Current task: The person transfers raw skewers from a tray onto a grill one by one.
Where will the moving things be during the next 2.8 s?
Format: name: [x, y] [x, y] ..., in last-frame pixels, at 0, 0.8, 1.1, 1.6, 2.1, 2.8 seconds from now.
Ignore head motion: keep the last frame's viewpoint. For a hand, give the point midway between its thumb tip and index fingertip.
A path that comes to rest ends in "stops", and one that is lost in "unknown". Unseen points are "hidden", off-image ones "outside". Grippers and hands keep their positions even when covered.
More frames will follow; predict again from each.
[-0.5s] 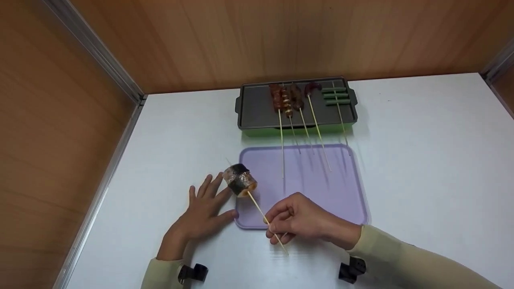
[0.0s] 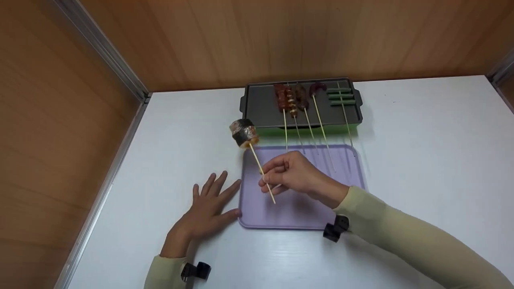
fish chunk skewer: [246, 136] [265, 110] [265, 104] stops
right hand: [258, 177] [263, 138] [263, 131] [263, 130] [263, 132] [272, 133]

